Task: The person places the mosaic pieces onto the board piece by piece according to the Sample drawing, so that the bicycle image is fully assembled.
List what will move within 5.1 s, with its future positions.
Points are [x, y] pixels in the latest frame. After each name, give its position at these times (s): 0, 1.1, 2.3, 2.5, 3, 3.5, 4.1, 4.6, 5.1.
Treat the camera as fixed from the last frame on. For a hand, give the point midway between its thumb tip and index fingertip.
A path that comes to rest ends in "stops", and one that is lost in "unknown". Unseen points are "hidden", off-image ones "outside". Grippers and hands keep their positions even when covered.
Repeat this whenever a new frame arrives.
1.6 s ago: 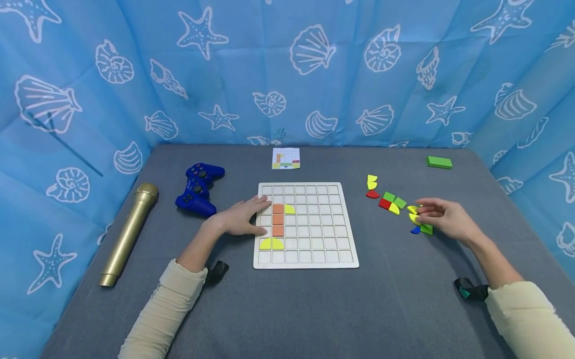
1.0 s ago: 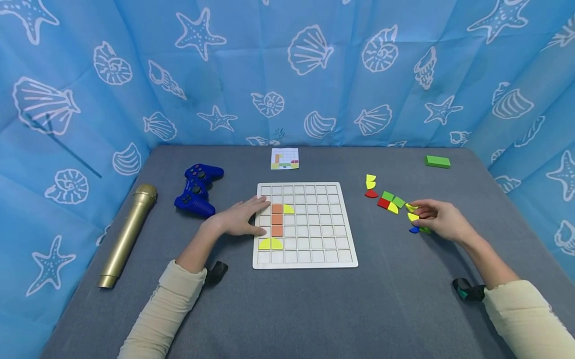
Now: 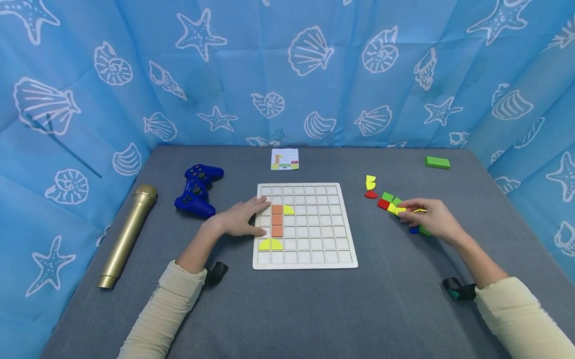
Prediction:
yellow quarter-circle tile: [400, 210] [337, 232] [277, 254] [272, 255] [265, 256] stops
right hand: [405, 211] [343, 232] [284, 256] [279, 257] [272, 258] [274, 253] [275, 249] [276, 248] [269, 253]

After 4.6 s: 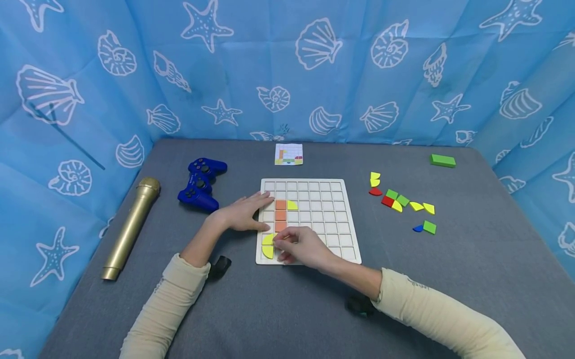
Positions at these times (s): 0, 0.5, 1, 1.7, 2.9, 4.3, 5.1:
right hand: [280, 244] [273, 249] [269, 250] [302, 226] [405, 181] [448, 188] [435, 205]

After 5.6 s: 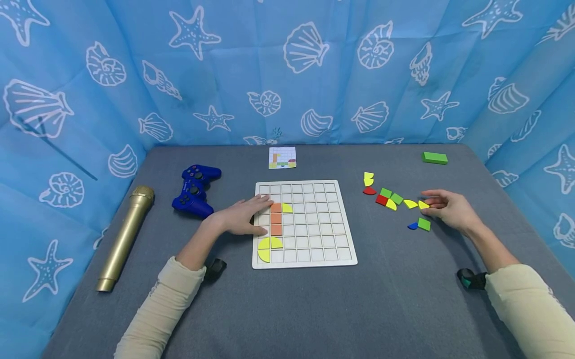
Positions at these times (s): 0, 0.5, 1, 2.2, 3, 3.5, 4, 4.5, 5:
yellow quarter-circle tile: [424, 205] [428, 200] [417, 197] [343, 222] [303, 244] [288, 251] [281, 251] [280, 254] [274, 255]
right hand: [427, 203] [430, 200] [422, 194] [346, 222] [307, 246] [292, 253] [284, 254] [286, 249] [282, 249]

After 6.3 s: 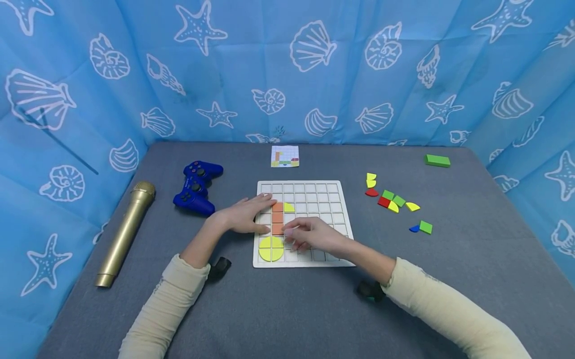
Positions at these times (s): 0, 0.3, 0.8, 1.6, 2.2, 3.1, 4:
right hand: [290, 232] [302, 227] [343, 208] [416, 191] [431, 200] [430, 223] [432, 212]

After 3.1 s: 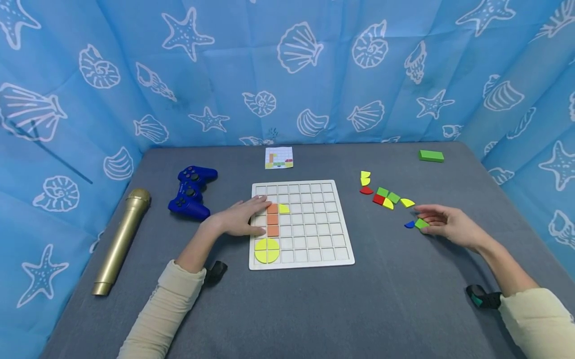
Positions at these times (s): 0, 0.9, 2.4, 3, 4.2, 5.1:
green square tile: [421, 224] [422, 213] [337, 219] [306, 234] [286, 242] [286, 243]
right hand: [425, 219] [426, 208] [343, 217] [312, 232] [292, 240] [288, 232]

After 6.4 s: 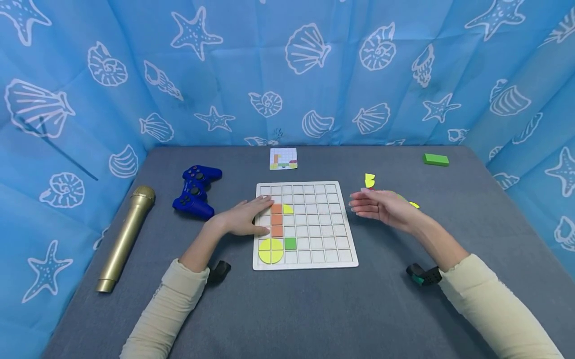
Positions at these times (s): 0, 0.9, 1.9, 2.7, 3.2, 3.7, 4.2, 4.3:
green square tile: [398, 200] [398, 200] [399, 200] [404, 192] [381, 197] [361, 207] [341, 219] [337, 221]
right hand: [361, 195] [409, 179] [401, 197] [406, 190] [386, 195] [367, 204] [348, 216] [344, 219]

